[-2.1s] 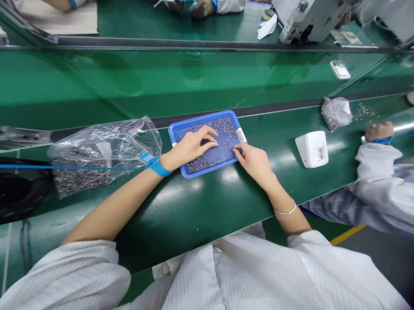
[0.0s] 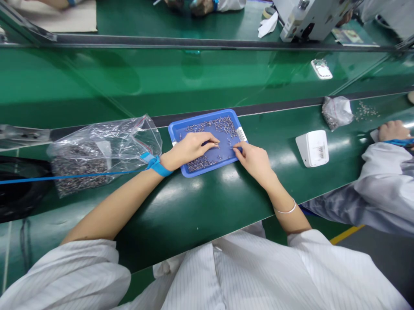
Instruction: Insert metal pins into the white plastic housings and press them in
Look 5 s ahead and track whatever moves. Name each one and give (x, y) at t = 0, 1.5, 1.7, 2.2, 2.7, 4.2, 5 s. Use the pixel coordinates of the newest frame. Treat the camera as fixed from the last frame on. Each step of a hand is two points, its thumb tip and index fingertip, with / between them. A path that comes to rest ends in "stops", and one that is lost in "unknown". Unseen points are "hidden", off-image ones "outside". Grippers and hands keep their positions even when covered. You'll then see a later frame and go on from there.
left hand: (217, 144)/(219, 144) (220, 149)/(220, 147) (221, 154)/(217, 150) (219, 148)/(216, 150) (210, 135)/(215, 136) (214, 138)/(213, 138) (213, 141)/(216, 134)

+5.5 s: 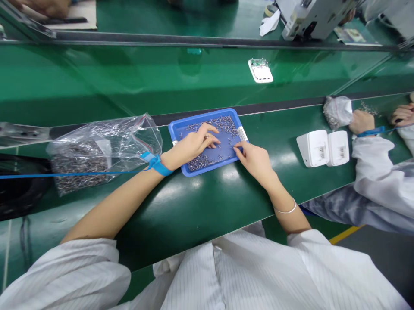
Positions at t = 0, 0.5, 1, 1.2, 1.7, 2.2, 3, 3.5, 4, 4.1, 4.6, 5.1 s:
white plastic housing: (314, 148) (314, 148) (314, 148) (314, 148) (314, 148) (314, 148) (314, 148) (314, 148) (314, 148) (314, 148) (313, 148) (236, 195)
left hand: (215, 138)/(217, 134) (214, 135)/(216, 133) (217, 138)/(219, 140) (216, 138)/(213, 145) (217, 144)/(213, 150) (219, 146)/(224, 140) (215, 143)/(214, 148) (216, 144)/(229, 139) (214, 141)/(227, 127) (207, 136)/(223, 127) (208, 200)/(221, 205) (225, 200)/(228, 177)
right hand: (236, 149)/(235, 147) (236, 149)/(235, 147) (236, 149)/(235, 147) (236, 149)/(235, 147) (236, 149)/(235, 147) (236, 149)/(235, 147) (236, 149)/(235, 147) (236, 149)/(235, 147) (236, 148)/(235, 146) (239, 145)/(238, 144) (316, 160)/(318, 157) (230, 206)/(229, 200)

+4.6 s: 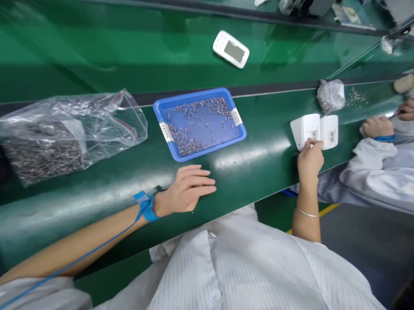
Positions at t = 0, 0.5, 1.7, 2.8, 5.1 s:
white plastic housing: (306, 132) (231, 179) (226, 178) (222, 187) (235, 189)
left hand: (202, 184)/(216, 188) (219, 184)/(222, 161) (224, 192)/(222, 160) (215, 182)/(223, 168) (229, 205)/(241, 169)
right hand: (309, 144)/(310, 141) (225, 190)/(224, 184) (218, 178)/(221, 179) (222, 174)/(228, 192) (230, 126)/(228, 120)

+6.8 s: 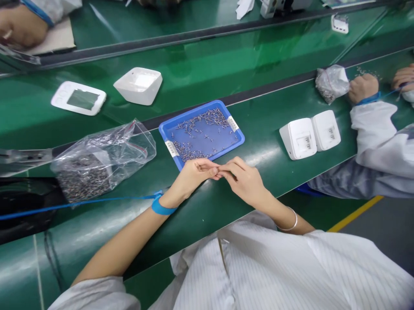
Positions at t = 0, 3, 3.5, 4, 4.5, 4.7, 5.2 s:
white plastic housing: (298, 139) (238, 178) (236, 180) (243, 178) stops
yellow pressing tool: hidden hidden (271, 200) (267, 199) (263, 197) (263, 197) (249, 196)
left hand: (221, 169)/(219, 170) (230, 186)/(229, 158) (229, 198)/(230, 165) (231, 199)/(230, 165) (230, 197)/(230, 166) (230, 197)/(230, 166) (228, 200)/(231, 166)
right hand: (223, 170)/(219, 170) (228, 188)/(229, 184) (225, 187)/(228, 185) (222, 184)/(228, 182) (222, 183)/(227, 184) stops

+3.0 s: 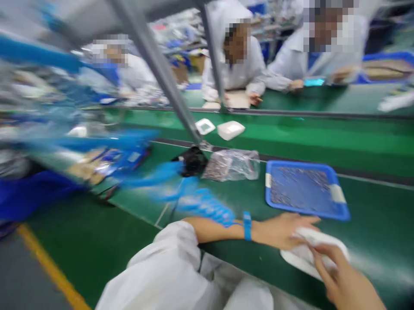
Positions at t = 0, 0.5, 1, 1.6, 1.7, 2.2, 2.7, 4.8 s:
white plastic housing: (315, 252) (318, 250) (321, 252) (321, 250) (321, 250) (321, 249) (318, 251) (324, 257)
yellow pressing tool: hidden outside outside outside outside (355, 284) (339, 253) hidden
left hand: (313, 252)/(322, 222) (306, 262)/(319, 230) (309, 267)/(320, 230) (308, 263)/(321, 231) (309, 264)/(321, 231) (305, 264)/(322, 232) (302, 240)/(318, 230) (328, 294)/(357, 264)
right hand: (308, 251)/(309, 249) (305, 247)/(308, 249) (302, 241)/(308, 245) (305, 240)/(306, 245) (305, 241)/(305, 245) (301, 240)/(303, 246) (382, 233)/(372, 277) (328, 208)/(332, 213)

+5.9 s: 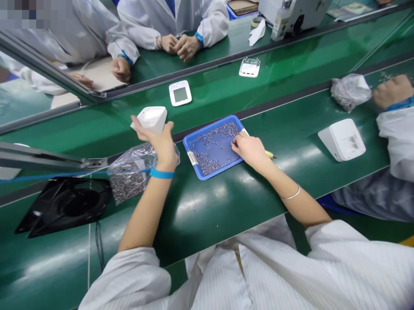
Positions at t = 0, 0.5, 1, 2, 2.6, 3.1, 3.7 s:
white plastic housing: (151, 121) (113, 143) (113, 143) (113, 143) (113, 143) (113, 143) hidden
white plastic housing: (342, 140) (342, 140) (342, 140) (339, 138) (279, 171) (249, 195) (249, 193)
yellow pressing tool: (269, 154) (267, 183) hidden hidden hidden hidden hidden
left hand: (173, 115)/(152, 109) (226, 173)/(223, 172) (229, 178)/(227, 179) (242, 195)/(241, 197) (245, 200)/(244, 187) (247, 205)/(241, 175) (249, 211)/(241, 176)
right hand: (233, 142)/(235, 144) (228, 175)/(228, 174) (231, 182)/(232, 178) (323, 157)/(326, 154) (267, 185)/(268, 181) (244, 197)/(246, 199) (242, 196)/(245, 198)

